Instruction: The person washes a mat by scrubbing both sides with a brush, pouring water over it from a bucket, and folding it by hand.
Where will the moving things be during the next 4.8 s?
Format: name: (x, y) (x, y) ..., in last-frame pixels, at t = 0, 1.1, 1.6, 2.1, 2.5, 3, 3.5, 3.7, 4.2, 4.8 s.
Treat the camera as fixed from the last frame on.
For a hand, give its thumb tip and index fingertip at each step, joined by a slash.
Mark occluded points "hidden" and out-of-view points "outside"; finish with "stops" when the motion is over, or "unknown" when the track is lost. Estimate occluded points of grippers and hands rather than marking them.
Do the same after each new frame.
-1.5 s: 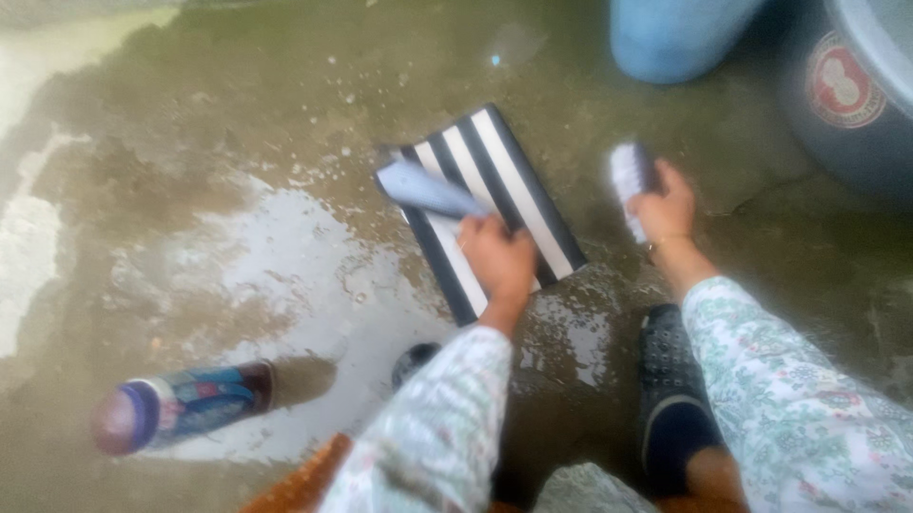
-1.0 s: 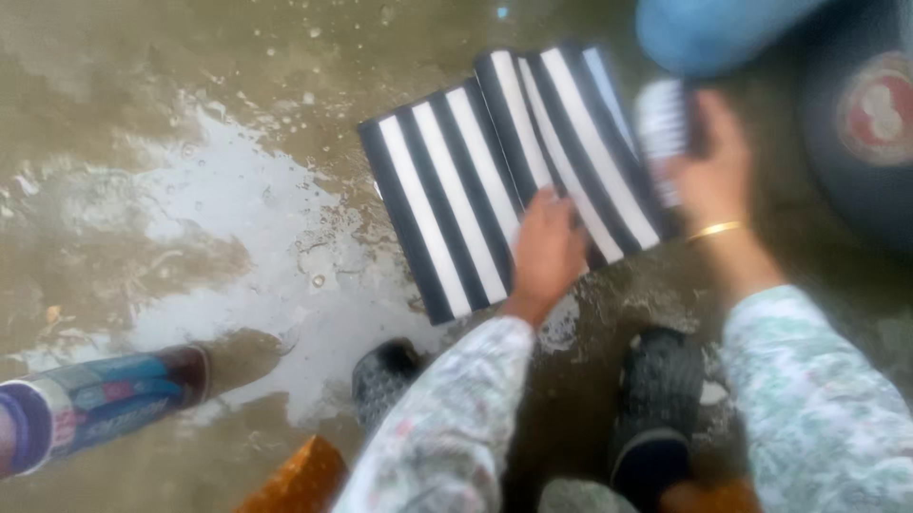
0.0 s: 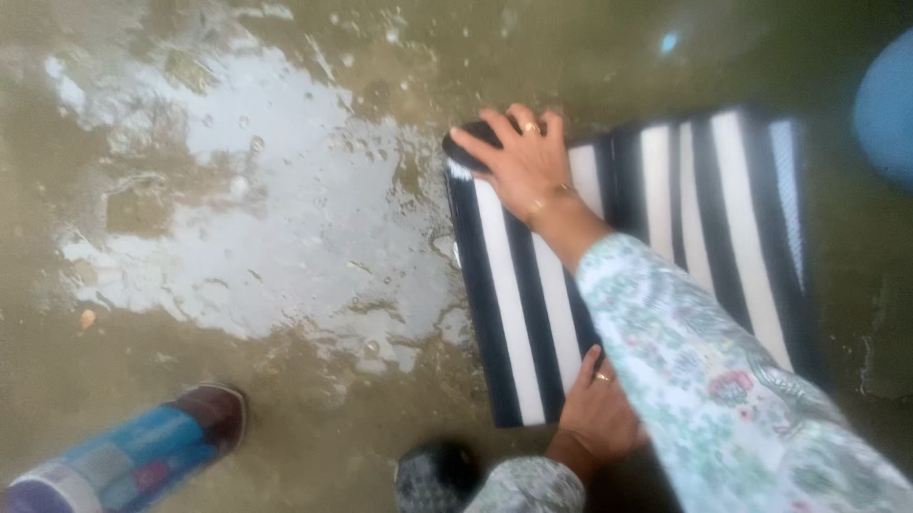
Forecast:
black and white striped mat: (628, 264) (648, 275) (665, 298) (652, 287) (620, 266) (630, 264) (637, 275) (629, 266) (651, 282) (678, 275)
black scrub brush with white bristles: (474, 147) (583, 318) (643, 367) (671, 268) (637, 115) (685, 181) (722, 405) (684, 270) (738, 433) outside
left hand: (660, 418)/(645, 381) (503, 379)/(502, 356) (579, 367)/(574, 355) (722, 469)/(754, 417) (714, 464)/(741, 410) (697, 451)/(729, 399) (635, 330)/(610, 299) (636, 312)/(610, 292) (608, 310)/(622, 294) (659, 362)/(638, 296)
right hand: (477, 175)/(455, 136) (610, 370)/(554, 337) (676, 416)/(649, 366) (725, 300)/(683, 263) (693, 137)/(653, 89) (741, 226)/(697, 176) (780, 441)/(707, 400) (720, 328)/(684, 284) (818, 484)/(742, 440) (839, 316)/(854, 298)

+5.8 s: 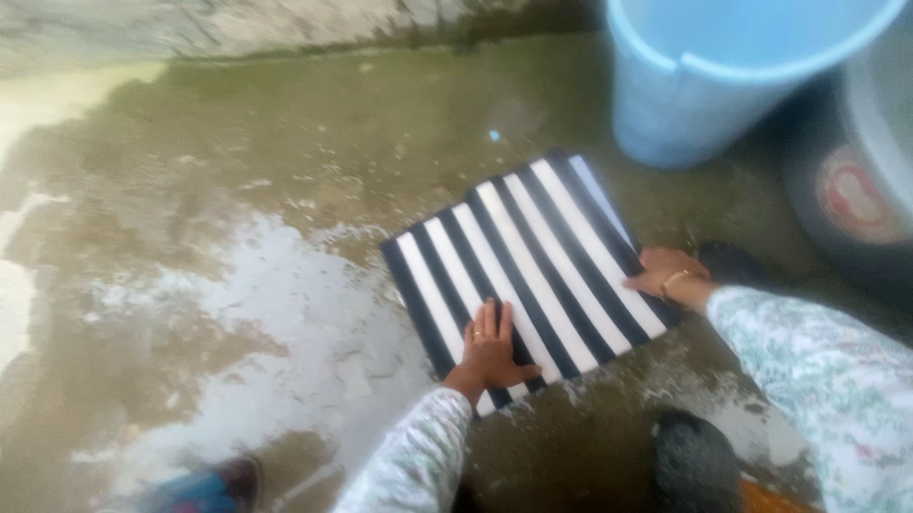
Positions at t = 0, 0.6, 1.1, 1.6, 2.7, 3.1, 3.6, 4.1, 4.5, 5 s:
black and white striped mat: (528, 282) (472, 287) (464, 284) (457, 285) (458, 294) (514, 277) (497, 294) (484, 292) (486, 295) (476, 290)
left hand: (538, 370)/(506, 305) (439, 286)/(451, 302) (423, 333)/(414, 326) (425, 344)/(404, 332) (459, 271)/(466, 270) (602, 216)/(587, 210) (456, 315)/(443, 299) (449, 296)/(432, 265) (437, 313)/(421, 316) (454, 294)/(426, 276)
right hand: (625, 284)/(645, 265) (502, 313)/(492, 301) (436, 331)/(437, 331) (439, 276)/(453, 267) (513, 391)/(499, 302) (644, 353)/(651, 293) (613, 356)/(589, 305) (575, 347)/(535, 310) (577, 350)/(539, 318) (537, 314)/(519, 279)

